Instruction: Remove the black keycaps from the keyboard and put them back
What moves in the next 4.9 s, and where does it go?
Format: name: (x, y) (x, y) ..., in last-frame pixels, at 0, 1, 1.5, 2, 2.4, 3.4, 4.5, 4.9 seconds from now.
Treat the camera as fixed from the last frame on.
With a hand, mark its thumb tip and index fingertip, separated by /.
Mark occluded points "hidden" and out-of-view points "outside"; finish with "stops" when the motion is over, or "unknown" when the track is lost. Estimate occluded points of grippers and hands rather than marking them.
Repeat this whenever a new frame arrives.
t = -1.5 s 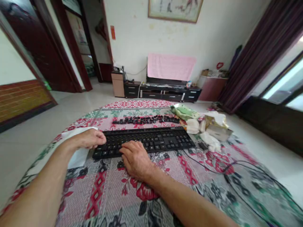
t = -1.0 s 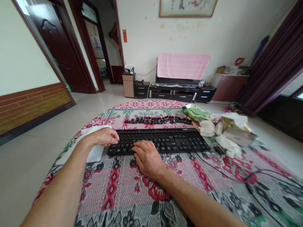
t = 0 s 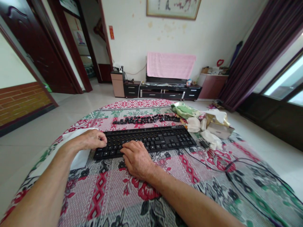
black-handled keycap puller: (204, 144) (204, 144) (204, 144) (204, 144) (204, 144) (201, 143) (176, 120) (176, 122)
right hand: (125, 157)/(120, 152) (125, 156)/(120, 152) (126, 156)/(120, 152) (125, 158)/(121, 152) (129, 153)/(125, 151) (201, 143)/(201, 143) (177, 121)/(176, 119) (176, 124)/(174, 122)

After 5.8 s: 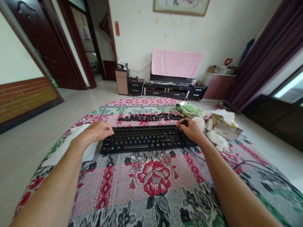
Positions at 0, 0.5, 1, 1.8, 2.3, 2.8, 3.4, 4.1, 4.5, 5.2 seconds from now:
black-handled keycap puller: (184, 123) (180, 120) (111, 128) (109, 131) (128, 128) (127, 129) (129, 126) (173, 119) (178, 119) (174, 124)
left hand: (113, 133)/(111, 136) (108, 138)/(109, 138) (104, 139)/(107, 140) (104, 139)/(106, 141) (117, 139)/(119, 139) (118, 140)/(120, 140) (117, 139)/(119, 140) (135, 133)/(136, 134) (151, 131)/(153, 132) (146, 132)/(148, 133)
right hand: (181, 125)/(179, 123) (176, 123)/(176, 120) (110, 133)/(110, 131) (109, 135)/(109, 133) (129, 133)/(128, 132) (128, 134)/(127, 132) (130, 131)/(130, 130) (171, 122)/(170, 121) (175, 123)/(174, 122) (171, 129)/(168, 126)

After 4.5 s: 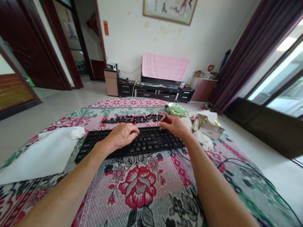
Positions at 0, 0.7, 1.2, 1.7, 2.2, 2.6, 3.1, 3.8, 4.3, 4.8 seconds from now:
black-handled keycap puller: (164, 119) (160, 125) (158, 126) (154, 128) (153, 128) (152, 129) (153, 128) (152, 129) (154, 128) (151, 130)
left hand: (136, 134)/(139, 134) (132, 135)/(134, 135) (133, 136)/(136, 136) (133, 136)/(135, 136) (133, 137)/(136, 137) (135, 137)/(136, 137) (141, 145)/(142, 139) stops
right hand: (162, 124)/(161, 123) (158, 130)/(155, 128) (156, 132)/(154, 129) (152, 135)/(150, 133) (151, 135)/(149, 133) (151, 136)/(150, 134) (151, 133)/(150, 132) (150, 135)/(149, 133) (152, 132)/(151, 132) (150, 136)/(148, 135)

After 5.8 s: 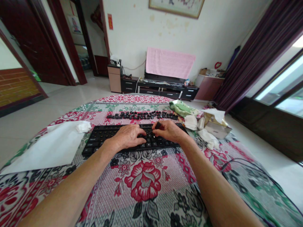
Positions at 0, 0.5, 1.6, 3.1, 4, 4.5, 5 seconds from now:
black-handled keycap puller: (157, 126) (162, 122) (158, 125) (155, 122) (155, 121) (169, 118) (172, 118)
black keycap: hidden hidden (155, 135) (145, 127) (145, 129) hidden hidden
left hand: (145, 141)/(146, 135) (145, 141)/(146, 136) (145, 141)/(146, 136) (150, 131)/(148, 132) (146, 132)/(148, 128) (135, 132)/(135, 129) (135, 133)/(134, 130)
right hand: (156, 132)/(154, 130) (158, 127)/(156, 125) (156, 129)/(155, 130) (153, 123)/(151, 128) (153, 122)/(150, 124) (167, 120)/(166, 122) (171, 120)/(169, 122)

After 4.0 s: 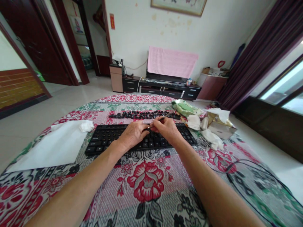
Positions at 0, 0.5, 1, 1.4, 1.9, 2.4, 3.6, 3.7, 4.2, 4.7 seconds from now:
black-handled keycap puller: (158, 120) (172, 118) (176, 118) (179, 119) (180, 117) (180, 120) (180, 122) (180, 122) (179, 124) (178, 124)
left hand: (148, 131)/(151, 128) (138, 132)/(138, 129) (137, 132)/(137, 129) (135, 130)/(136, 130) (134, 128)/(136, 128) (135, 128)/(135, 128) (132, 127)/(132, 128) (132, 127)/(132, 128) (132, 131)/(133, 130) (134, 132)/(133, 132)
right hand: (156, 122)/(153, 124) (170, 120)/(169, 122) (174, 119)/(172, 121) (177, 123)/(175, 122) (179, 120)/(176, 123) (181, 113)/(176, 120) (178, 128)/(175, 125) (178, 128)/(175, 125) (178, 130)/(174, 128) (176, 130)/(174, 129)

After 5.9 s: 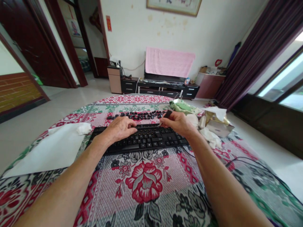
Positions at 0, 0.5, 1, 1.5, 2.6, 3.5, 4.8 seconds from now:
black-handled keycap puller: (166, 117) (154, 120) (163, 117) (157, 119) (158, 127) (154, 130) (154, 129)
left hand: (137, 130)/(137, 127) (147, 129)/(146, 128) (146, 129)/(147, 124) (149, 129)/(150, 124) (147, 129)/(150, 126) (145, 137)/(152, 134) (148, 138)/(153, 133)
right hand: (163, 120)/(162, 121) (151, 121)/(150, 123) (160, 117)/(154, 119) (151, 126)/(149, 127) (157, 132)/(155, 132) (159, 136)/(157, 136) (159, 138)/(156, 136)

